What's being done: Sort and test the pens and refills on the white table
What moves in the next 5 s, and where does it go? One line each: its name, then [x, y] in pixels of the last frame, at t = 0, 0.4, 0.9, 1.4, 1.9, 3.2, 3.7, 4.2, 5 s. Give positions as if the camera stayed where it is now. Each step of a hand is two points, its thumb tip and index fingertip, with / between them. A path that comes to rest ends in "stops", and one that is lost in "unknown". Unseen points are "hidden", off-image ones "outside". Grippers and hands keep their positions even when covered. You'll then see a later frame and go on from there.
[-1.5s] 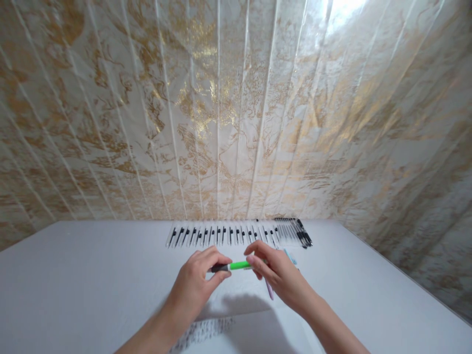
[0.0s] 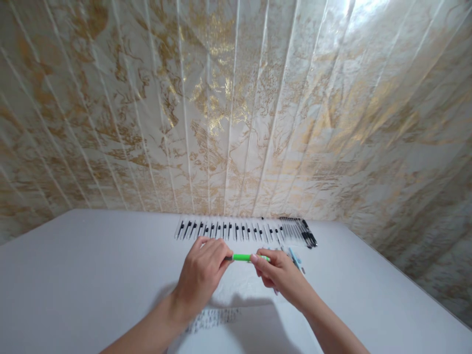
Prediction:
green pen with dark grip: [245, 258] [250, 267] [258, 312] [249, 306] [250, 306] [273, 263] [307, 224] [315, 231] [315, 231]
pink pen: [270, 272] [270, 272] [270, 272] [270, 272] [270, 272] [270, 272] [270, 272] [270, 272] [249, 269]
left hand: [231, 254]/[231, 262] [243, 269]/[235, 274] [220, 297]/[227, 294] [217, 296]/[225, 295] [216, 296]/[225, 296] [247, 333]/[243, 324] unknown
right hand: [251, 254]/[261, 275] [242, 255]/[240, 262] [241, 309]/[252, 318] [239, 307]/[250, 322] [239, 307]/[251, 324] [275, 256]/[276, 237] [305, 226]/[307, 224] [293, 237]/[293, 243] [274, 267]/[275, 267]

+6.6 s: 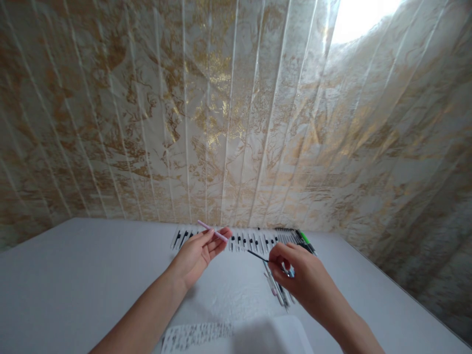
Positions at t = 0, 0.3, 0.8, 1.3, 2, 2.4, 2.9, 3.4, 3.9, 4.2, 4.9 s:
pink pen: [214, 231] [216, 233] [218, 236] [221, 240] [222, 251] [224, 253] [225, 254] [225, 252] [228, 255] [230, 256] [233, 254]
thin black pen refill: [264, 259] [264, 260] [268, 254] [270, 254] [274, 280] hidden hidden hidden hidden hidden hidden
left hand: [215, 233]/[220, 232] [217, 234]/[222, 234] [221, 237]/[222, 237] [222, 240]/[224, 240] [227, 251]/[234, 250] [228, 251]/[234, 251] [228, 252]/[233, 253] [228, 250]/[228, 252] [230, 252]/[233, 253] [234, 253]/[237, 255] [235, 253]/[235, 254]
right hand: [275, 264]/[274, 269] [276, 264]/[274, 269] [277, 253]/[279, 263] [278, 254]/[281, 265] [276, 265]/[275, 271] [268, 273]/[265, 278] [271, 272]/[266, 278] [259, 260]/[255, 260] [256, 261]/[252, 262] [254, 260]/[252, 262] [255, 258]/[257, 265]

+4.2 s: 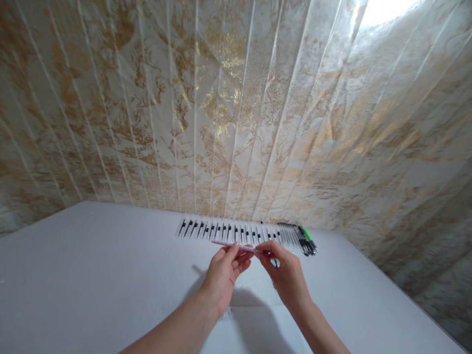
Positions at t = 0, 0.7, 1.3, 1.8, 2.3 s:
pink pen: [235, 247] [237, 246] [234, 241] [263, 236] [322, 270]
left hand: [238, 244]/[242, 246] [240, 245]/[240, 245] [240, 238]/[239, 242] [258, 250]/[261, 250] [278, 298]/[279, 287]
right hand: [258, 252]/[256, 254] [259, 250]/[261, 257] [255, 252]/[258, 265] [261, 252]/[265, 264] [296, 259]/[291, 262]

